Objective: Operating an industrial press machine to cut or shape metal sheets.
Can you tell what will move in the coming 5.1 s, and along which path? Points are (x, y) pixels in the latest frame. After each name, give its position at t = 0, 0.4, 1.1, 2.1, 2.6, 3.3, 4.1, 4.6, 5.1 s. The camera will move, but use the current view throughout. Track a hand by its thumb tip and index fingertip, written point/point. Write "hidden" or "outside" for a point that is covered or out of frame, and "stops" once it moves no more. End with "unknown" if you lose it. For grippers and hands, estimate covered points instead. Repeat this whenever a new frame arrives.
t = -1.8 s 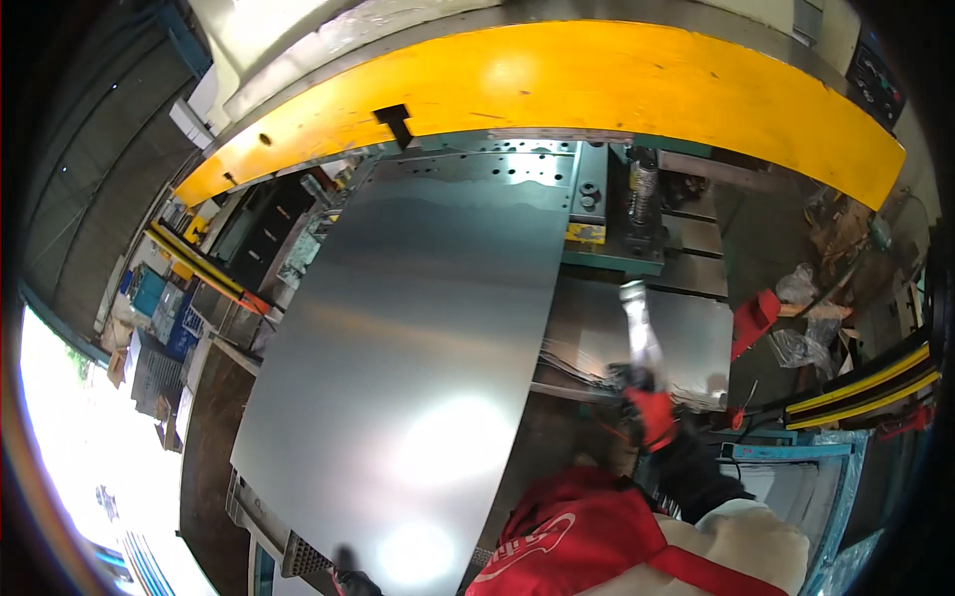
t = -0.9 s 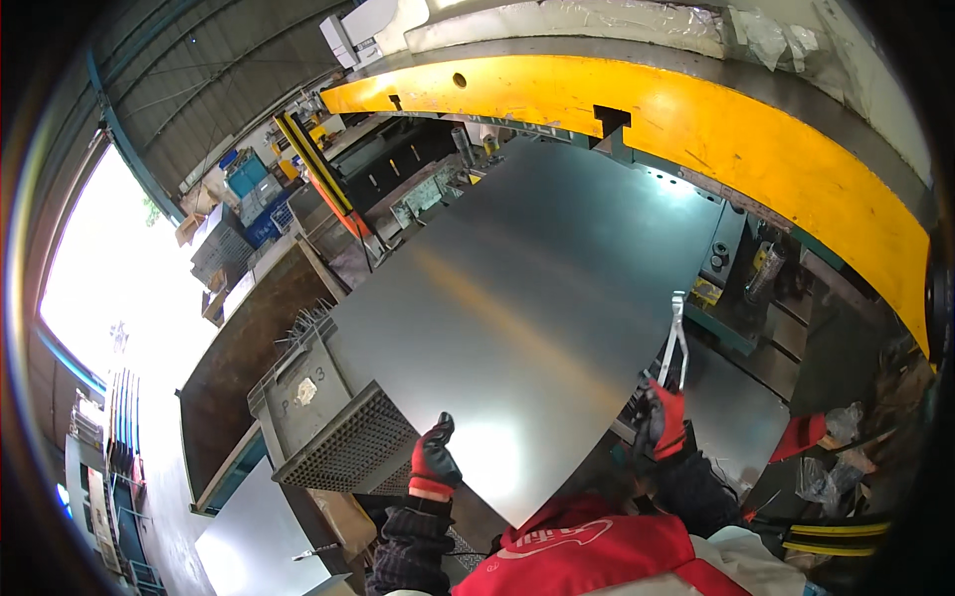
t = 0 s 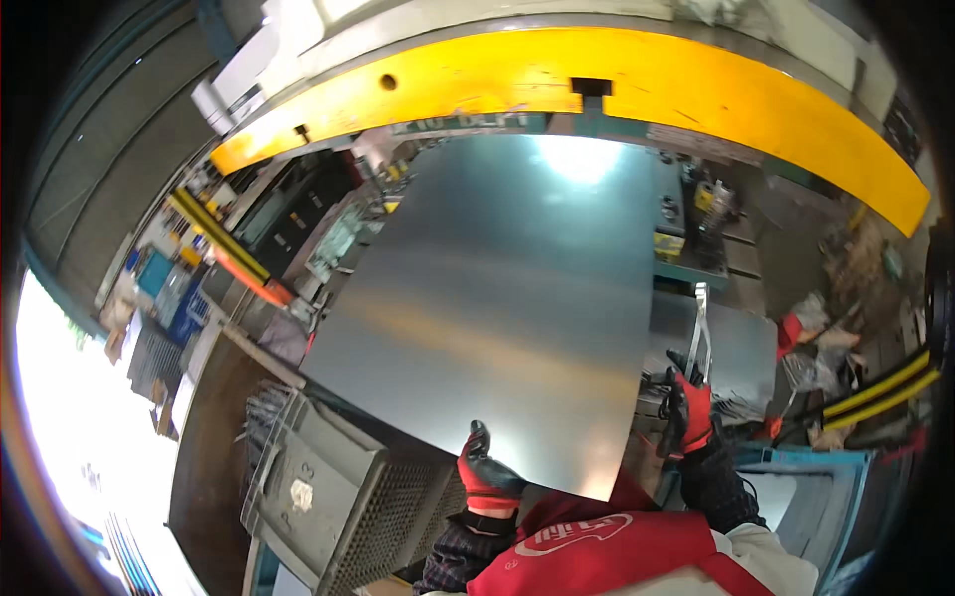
silver metal tongs: (700, 334) (701, 428) (692, 416) (622, 332) (664, 224) (712, 275) (781, 373) (871, 481) (839, 382)
large steel sheet: (507, 298) (513, 290) (505, 319) (480, 346) (496, 333) (477, 350) (472, 356) (499, 345) (508, 337)
notched steel blank: hidden hidden hidden (550, 182) (556, 180) (577, 233) (673, 294) (809, 433) (749, 428)
left hand: (478, 426)/(500, 411) (481, 426)/(505, 412) (479, 433)/(492, 420) (424, 478)/(433, 470) (448, 476)/(451, 464) (444, 476)/(453, 466) (437, 474)/(440, 464) (444, 457)/(462, 449) (446, 462)/(466, 449)
right hand: (675, 372)/(676, 375) (674, 455)/(666, 453) (665, 452)/(661, 447) (623, 391)/(619, 384) (664, 256)/(670, 256) (687, 313)/(688, 307) (751, 373)/(741, 361) (807, 556)/(807, 534) (780, 481)/(774, 475)

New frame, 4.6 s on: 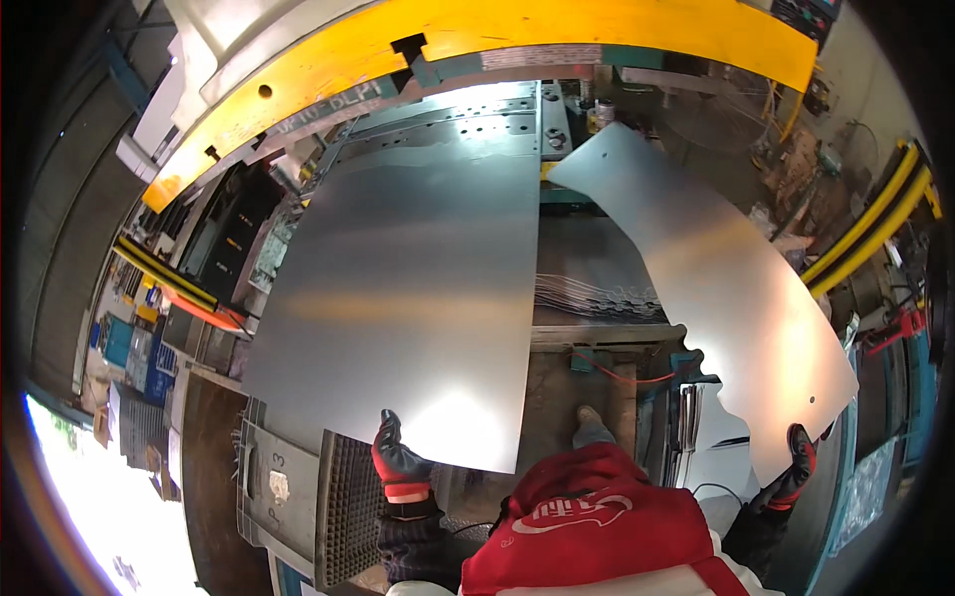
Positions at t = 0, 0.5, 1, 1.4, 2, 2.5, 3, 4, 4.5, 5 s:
silver metal tongs: (848, 343) (776, 257) (718, 208) (614, 221) (632, 269) (563, 282) (561, 233) (569, 199) (622, 246) (639, 339)
large steel sheet: (410, 298) (416, 288) (419, 287) (408, 269) (408, 269) (400, 285) (419, 219) (411, 205) stops
notched steel blank: (719, 283) (668, 311) (612, 244) stops
left hand: (385, 414)/(401, 403) (386, 417)/(402, 401) (385, 433)/(395, 421) (384, 380)/(351, 358) (520, 351)/(510, 313) (396, 413)/(398, 396) (440, 324)/(441, 310) (449, 289)/(444, 272) (441, 277)/(452, 272) (451, 287)/(453, 277)
right hand: (802, 437)/(794, 414) (743, 369)/(735, 364) (711, 241)/(716, 245) (612, 275)/(610, 264) (625, 323)/(625, 313) (571, 341)/(571, 332) (558, 289)/(558, 288) (566, 245)/(562, 240) (609, 290)/(602, 280) (620, 371)/(610, 380)

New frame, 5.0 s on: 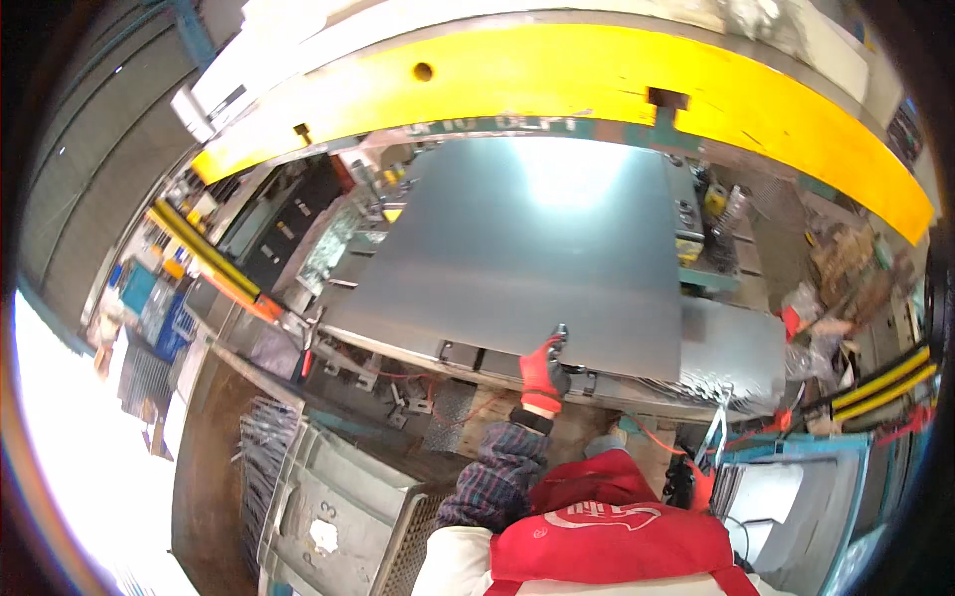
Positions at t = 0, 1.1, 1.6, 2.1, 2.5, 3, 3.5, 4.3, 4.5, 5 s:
silver metal tongs: (716, 429) (710, 436) (719, 277) (688, 266) (751, 295) (710, 333) (759, 311) (883, 474) hidden (825, 429)
large steel sheet: (530, 250) (539, 262) (535, 302) (527, 315) (521, 320) (515, 325) (517, 320) (543, 301) stops
notched steel blank: hidden hidden (567, 184) (566, 196) (587, 239) (595, 249) (612, 272) (830, 372) (830, 418) (783, 414)
left hand: (549, 344)/(552, 333) (561, 348)/(559, 328) (548, 413)/(540, 392) (546, 420)/(543, 394) (543, 417)/(542, 391) (543, 417)/(546, 388) (544, 417)/(545, 386) (532, 400)/(533, 376) (522, 391)/(533, 376) (514, 388)/(523, 373)
right hand: (693, 456)/(680, 463) (687, 468)/(680, 459) (716, 333)/(711, 332) (707, 317)/(705, 314) (730, 351)/(729, 346) (717, 388)/(715, 385) (722, 342)/(721, 334) (814, 546)/(821, 531) (806, 574)/(812, 560) (794, 476)/(787, 472)

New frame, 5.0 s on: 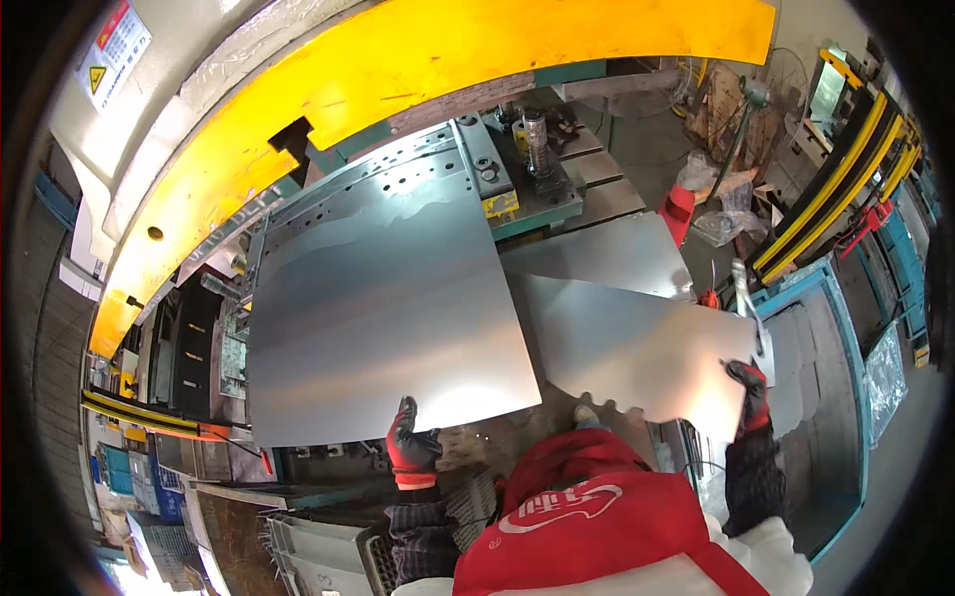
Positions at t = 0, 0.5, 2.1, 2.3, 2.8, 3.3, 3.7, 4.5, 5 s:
silver metal tongs: (746, 304) (690, 195) (641, 314) (635, 315) (583, 248) (515, 197) (511, 197) (631, 358) (622, 328)
large steel sheet: (385, 328) (380, 331) (381, 239) (384, 235) (387, 241) (379, 232) (384, 230) (376, 306) (376, 306)
notched steel blank: (642, 346) (591, 262) (491, 297) stops
left hand: (399, 417)/(404, 398) (405, 425)/(404, 410) (388, 266)/(394, 263) (390, 266)/(403, 261) (351, 284)/(366, 278) (328, 293)/(337, 289) (328, 288)/(340, 283) (492, 444)/(495, 441) (498, 433)/(500, 432)
right hand: (733, 368)/(722, 368) (681, 229)/(680, 230) (634, 351)/(650, 344) (637, 357)/(648, 353) (575, 306)/(569, 301) (510, 242)/(510, 247) (509, 241)/(509, 245) (612, 400)/(605, 401) (616, 373)/(604, 376)

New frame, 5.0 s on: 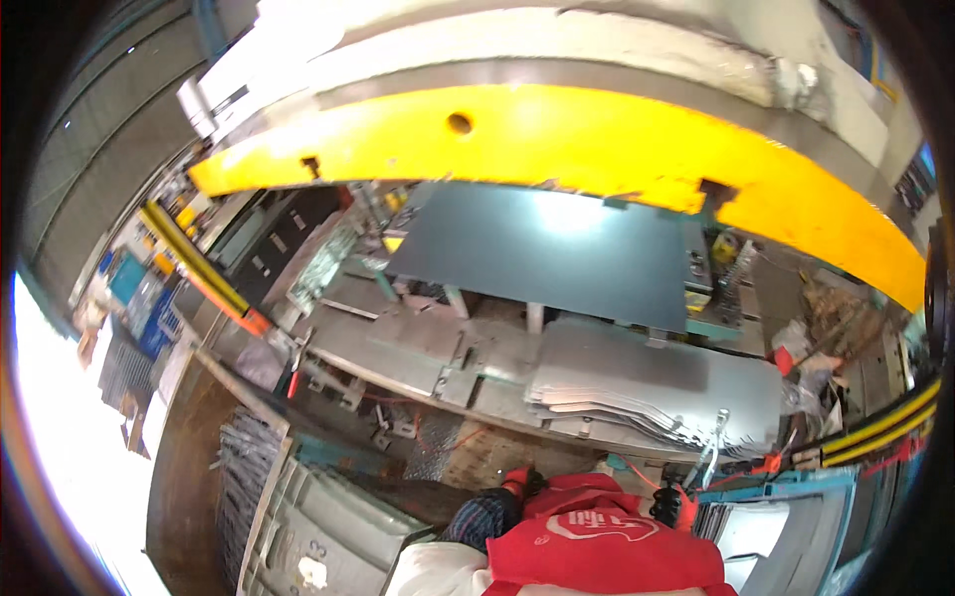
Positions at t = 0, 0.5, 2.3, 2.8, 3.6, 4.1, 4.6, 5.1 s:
silver metal tongs: (709, 450) (699, 448) (662, 428) (710, 401) (793, 443) (774, 487) (752, 473) (749, 478)
large steel sheet: (545, 250) (545, 250) (545, 250) (545, 250) (545, 250) (545, 250) (513, 305) (536, 310)
notched steel blank: hidden hidden (545, 295) (565, 336) (626, 451) (650, 378) (657, 388) (657, 388)
left hand: (542, 485)/(542, 485) (541, 463)/(550, 475) (545, 383)/(563, 388) (599, 459)/(615, 451) (577, 499)/(582, 489) (637, 407)/(636, 413) (638, 346)/(618, 319) (590, 402)/(605, 387)
right hand: (683, 484)/(673, 483) (670, 481)/(659, 475) (690, 491)/(685, 476) (671, 469)/(681, 457) (765, 487)/(764, 482) (754, 522)/(746, 514) (735, 510)/(732, 506) (721, 504)/(720, 498)

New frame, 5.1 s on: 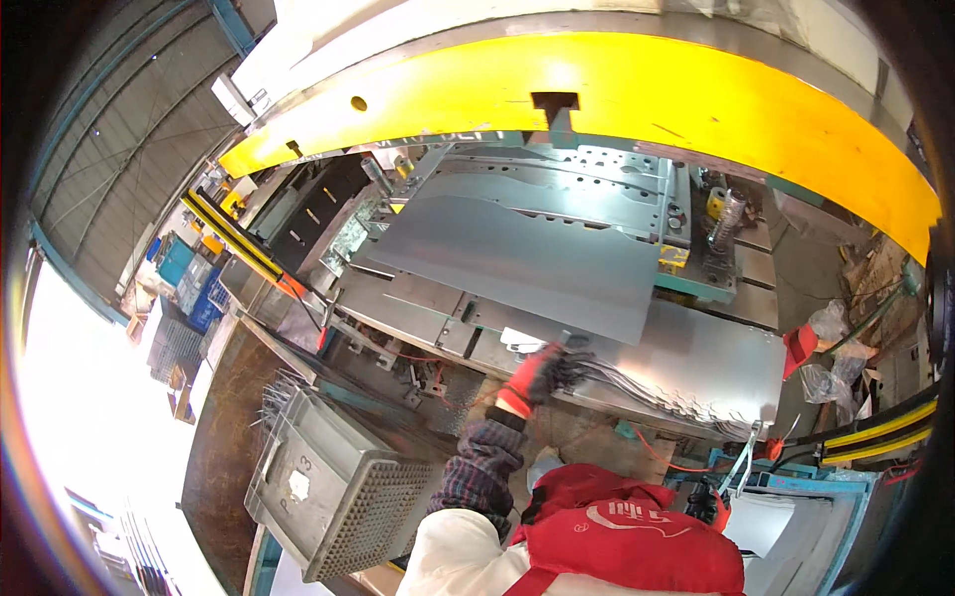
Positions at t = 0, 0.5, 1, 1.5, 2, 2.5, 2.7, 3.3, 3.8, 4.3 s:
silver metal tongs: (740, 462) (700, 435) (692, 438) (693, 397) (660, 288) (659, 226) (661, 221) (642, 406) (646, 480) (642, 484)
large steel sheet: (519, 265) (533, 246) (532, 203) (537, 205) (520, 199) (518, 191) (517, 193) (509, 176) stops
left hand: (553, 352)/(571, 339) (518, 283)/(529, 272) (530, 221)/(540, 217) (531, 236)/(539, 237) (539, 263)/(526, 227) (570, 201)/(542, 183) (574, 198)/(546, 182) (559, 417)/(557, 404) (497, 521)/(497, 524) (491, 501)/(495, 510)
right hand: (705, 486)/(707, 480) (669, 466)/(676, 459) (656, 463)/(667, 455) (663, 453)/(683, 440) (660, 363)/(671, 332) (671, 273)/(670, 269) (684, 261)/(672, 260) (654, 460)/(652, 460) (632, 519)/(633, 511) (614, 521)/(619, 508)

